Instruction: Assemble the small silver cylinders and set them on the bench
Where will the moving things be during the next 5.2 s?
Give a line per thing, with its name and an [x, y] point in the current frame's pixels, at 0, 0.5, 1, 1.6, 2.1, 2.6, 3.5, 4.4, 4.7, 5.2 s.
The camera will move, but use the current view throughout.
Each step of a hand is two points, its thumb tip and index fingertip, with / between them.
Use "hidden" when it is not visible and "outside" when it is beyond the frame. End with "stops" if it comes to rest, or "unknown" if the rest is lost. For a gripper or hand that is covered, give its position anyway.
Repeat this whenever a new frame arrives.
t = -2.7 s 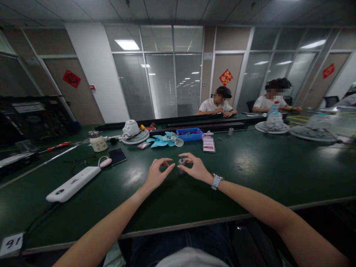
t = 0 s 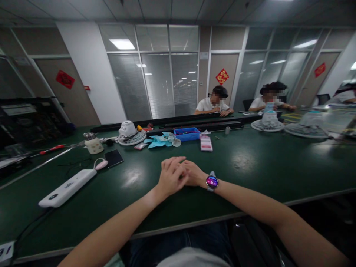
small silver cylinder: [174, 173] [174, 172] [175, 170] [174, 170] [196, 146] [221, 145] stops
left hand: [151, 173]/[148, 174] [142, 167]/[138, 155] [140, 168]/[136, 161] [133, 170]/[126, 165] [135, 176]/[132, 172] [134, 167]/[132, 162] [120, 161]/[123, 159] [122, 162]/[126, 161] stops
right hand: [139, 176]/[137, 173] [138, 180]/[136, 163] [137, 179]/[140, 163] [138, 178]/[138, 163] [158, 148]/[160, 145] [182, 145]/[188, 141] [145, 167]/[140, 167] [186, 140]/[185, 140] [186, 140]/[185, 140] [182, 144]/[186, 139]

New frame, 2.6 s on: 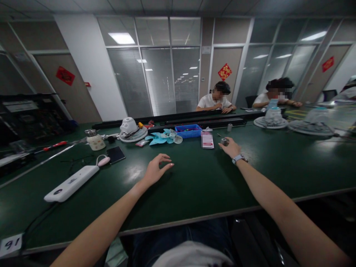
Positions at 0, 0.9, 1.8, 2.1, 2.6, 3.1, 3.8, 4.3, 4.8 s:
small silver cylinder: [224, 142] [222, 142] [222, 142] [222, 142] [224, 141] [205, 143] [175, 169] [174, 169] [198, 146]
left hand: [136, 164]/[133, 159] [122, 158]/[125, 156] [124, 159]/[128, 158] [125, 159]/[128, 158] [126, 160]/[129, 159] [132, 162]/[134, 160] [138, 167]/[140, 167] [132, 159]/[133, 160] [135, 171]/[136, 171]
right hand: [184, 143]/[191, 138] [147, 164]/[142, 164] [188, 137]/[188, 137] [188, 138]/[187, 137] [184, 141]/[188, 136] [167, 146]/[168, 144] [136, 179]/[135, 173] [136, 179]/[135, 171] [159, 148]/[160, 145]

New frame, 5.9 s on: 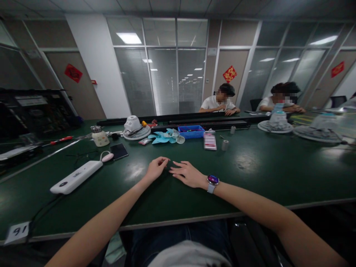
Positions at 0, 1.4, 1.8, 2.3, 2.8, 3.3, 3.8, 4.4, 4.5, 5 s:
small silver cylinder: [225, 145] [225, 145] [224, 144] [196, 149] [177, 168] [177, 168] [177, 168] [225, 139] [224, 143] [224, 145]
left hand: [131, 160]/[132, 160] [132, 160]/[132, 161] [132, 161]/[133, 161] [137, 162]/[138, 160] [141, 165]/[143, 164] [142, 161]/[142, 162] [135, 168]/[136, 169] [133, 163]/[136, 164] [132, 162]/[135, 163] [126, 161]/[130, 159]
right hand: [137, 176]/[131, 174] [191, 139]/[189, 137] [187, 142]/[190, 139] [162, 149]/[163, 146] [140, 175]/[139, 166] [140, 176]/[139, 168] [140, 176]/[140, 168] [187, 141]/[192, 141] [187, 143]/[192, 144] [154, 158]/[151, 150]

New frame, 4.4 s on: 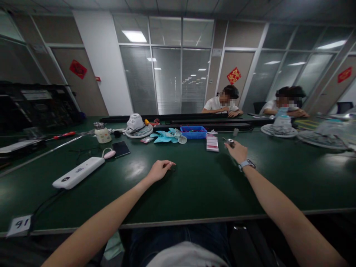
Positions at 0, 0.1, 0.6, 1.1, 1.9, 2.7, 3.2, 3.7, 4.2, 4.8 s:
small silver cylinder: [230, 143] [228, 147] [229, 149] [229, 149] [229, 149] [229, 149] [229, 149] [229, 149] [231, 147] [195, 155]
left hand: [135, 163]/[138, 164] [134, 162]/[137, 163] [129, 161]/[132, 158] [129, 161]/[133, 159] [129, 162]/[133, 159] [130, 161]/[133, 159] [130, 162]/[133, 160] [130, 162]/[134, 160] [131, 162]/[134, 160] [141, 163]/[140, 159]
right hand: [190, 143]/[195, 144] [190, 145]/[195, 146] [156, 159]/[154, 151] [140, 177]/[133, 170] [138, 176]/[135, 175] [196, 142]/[197, 142] [195, 141]/[196, 142] [195, 142]/[195, 141] [192, 144]/[193, 141] [159, 156]/[159, 147]

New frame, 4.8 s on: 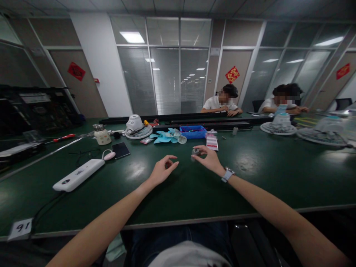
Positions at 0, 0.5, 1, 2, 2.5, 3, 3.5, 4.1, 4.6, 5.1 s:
small silver cylinder: [195, 154] [182, 167] [182, 169] [226, 146] stops
right hand: [158, 155]/[159, 147] [144, 174]/[144, 159] [144, 173]/[145, 166] [188, 144]/[192, 143] [151, 163]/[147, 155] [146, 169]/[139, 169] [192, 138]/[190, 137] [191, 140]/[189, 138] [192, 139]/[190, 137] [188, 143]/[192, 139]

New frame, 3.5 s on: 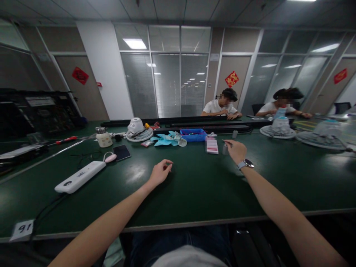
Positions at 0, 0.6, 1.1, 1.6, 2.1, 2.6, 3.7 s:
small silver cylinder: [225, 149] [225, 149] [225, 149] [227, 149] [189, 165] [183, 171] [227, 149]
left hand: [135, 165]/[136, 163] [136, 165]/[136, 164] [136, 165]/[137, 164] [137, 166]/[137, 164] [145, 168]/[144, 162] [147, 164]/[148, 163] [141, 169]/[142, 169]
right hand: [191, 142]/[190, 140] [190, 143]/[189, 141] [192, 142]/[190, 141] [188, 146]/[191, 142] [150, 165]/[149, 153] [145, 173]/[144, 158] [188, 147]/[192, 141]

